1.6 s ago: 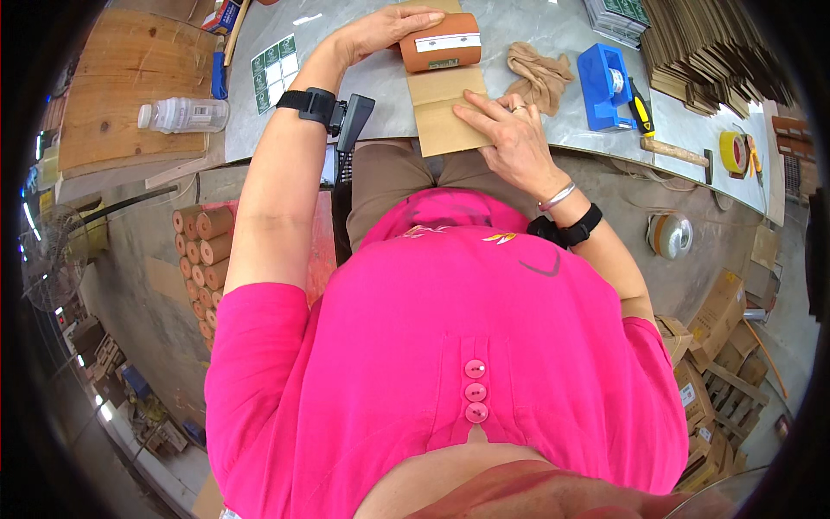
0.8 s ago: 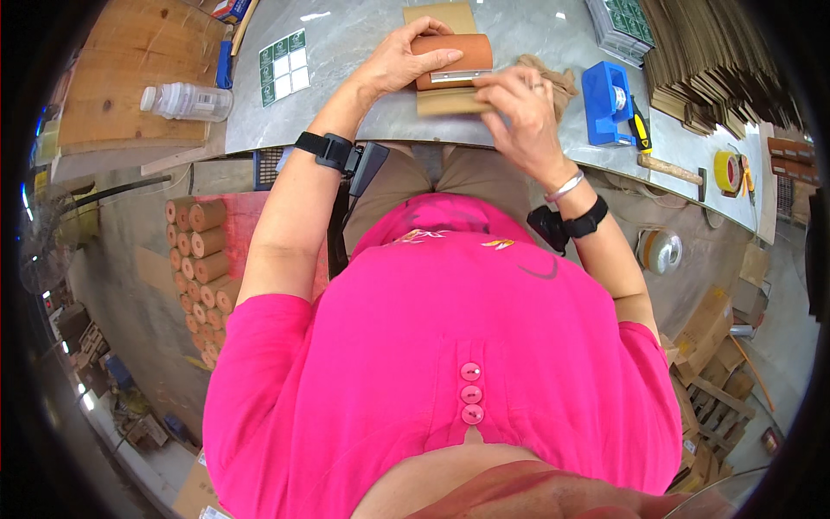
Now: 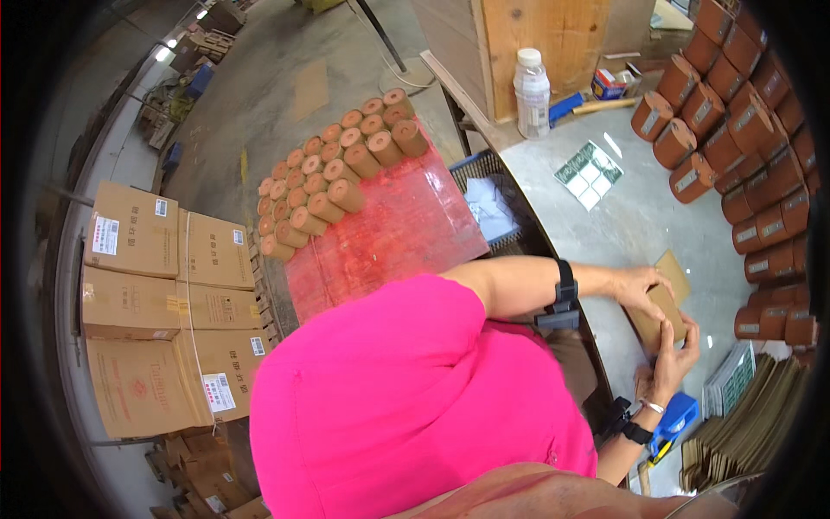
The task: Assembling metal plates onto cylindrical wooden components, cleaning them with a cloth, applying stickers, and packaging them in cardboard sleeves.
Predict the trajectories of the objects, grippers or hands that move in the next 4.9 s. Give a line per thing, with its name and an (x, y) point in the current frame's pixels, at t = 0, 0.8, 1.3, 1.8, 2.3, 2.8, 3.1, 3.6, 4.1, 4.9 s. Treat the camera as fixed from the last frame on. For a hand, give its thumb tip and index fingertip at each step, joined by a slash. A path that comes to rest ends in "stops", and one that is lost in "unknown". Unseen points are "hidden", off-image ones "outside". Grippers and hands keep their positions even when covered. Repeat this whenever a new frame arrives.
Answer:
reddish-brown wooden cylinder with metal plate: hidden hidden hidden (653, 262) (656, 279) (659, 301) (641, 313) (632, 322) hidden hidden
brown cardboard sleeve: (661, 309) (641, 303) (642, 299) (663, 289) (665, 285) (636, 320) (621, 326) (610, 330) (634, 339) (690, 398)
left hand: (655, 322)/(667, 300) (655, 285)/(657, 289) (655, 279)/(653, 289) (645, 255)/(642, 246) (667, 289)/(658, 280) (634, 342)/(656, 297) (620, 338)/(651, 291) (609, 338)/(646, 295) (620, 325)/(652, 351) (690, 407)/(695, 392)
right hand: (668, 324)/(676, 318) (669, 305)/(676, 300) (628, 313)/(665, 303) (648, 277)/(671, 267) (668, 264)/(662, 273) (648, 318)/(656, 305) (615, 317)/(655, 305) (625, 339)/(647, 318) (631, 360)/(649, 337) (668, 424)/(657, 420)

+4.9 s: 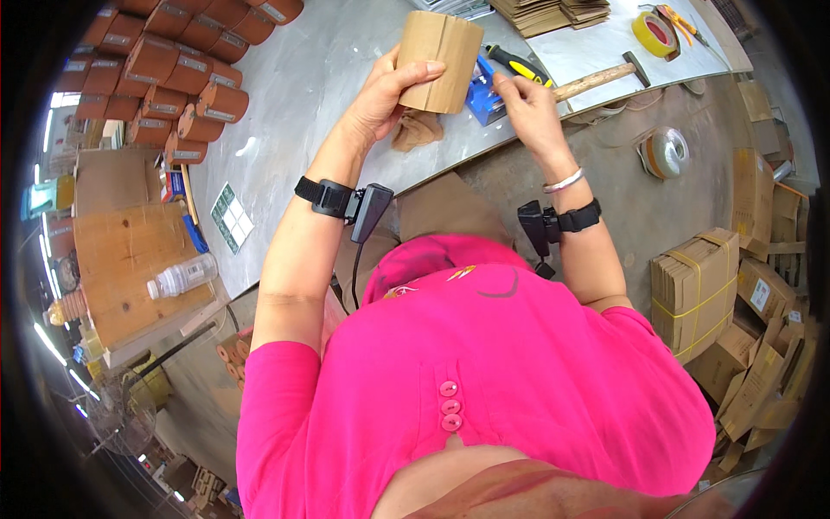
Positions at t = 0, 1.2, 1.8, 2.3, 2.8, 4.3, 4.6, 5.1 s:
reddish-brown wooden cylinder with metal plate: hidden hidden hidden (313, 156) hidden (302, 367) (286, 386) (286, 386)
brown cardboard sleeve: (438, 62) (452, 67) (427, 86) (359, 174) (243, 305) (307, 357) (291, 378) (291, 378)
left hand: (439, 66)/(440, 49) (450, 72)/(446, 53) (460, 102)/(436, 54) (404, 148)/(416, 80) (269, 235)/(292, 187) (315, 363)/(312, 347) (298, 336)/(300, 332) (269, 221)/(267, 214)
right hand: (496, 76)/(497, 90) (504, 123)/(507, 132) (455, 90)/(469, 92) (410, 143)/(438, 68) (354, 199)/(316, 152) (352, 170)/(346, 160) (352, 172)/(347, 165) (410, 110)/(401, 85)

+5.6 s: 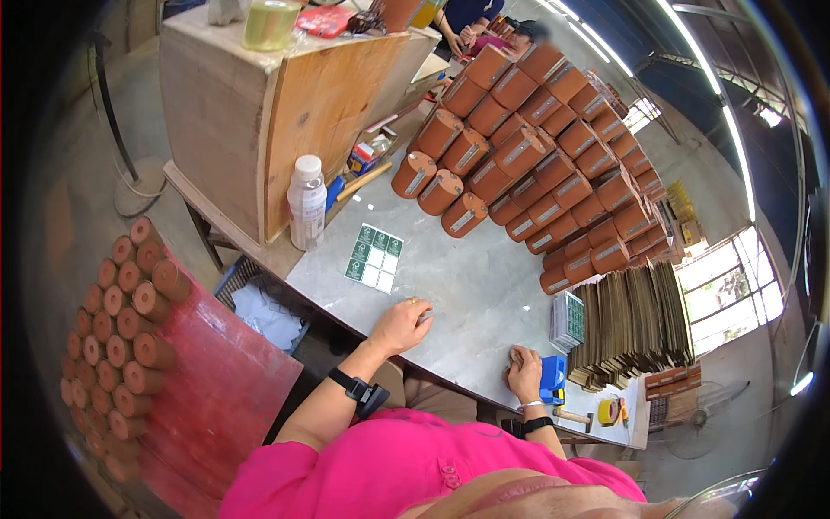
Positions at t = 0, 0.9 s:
crumpled tan cloth: (516, 359) (449, 336)
left hand: (430, 320)/(428, 310) (452, 331)/(457, 320)
right hand: (514, 364)/(516, 348) (464, 333)/(468, 323)

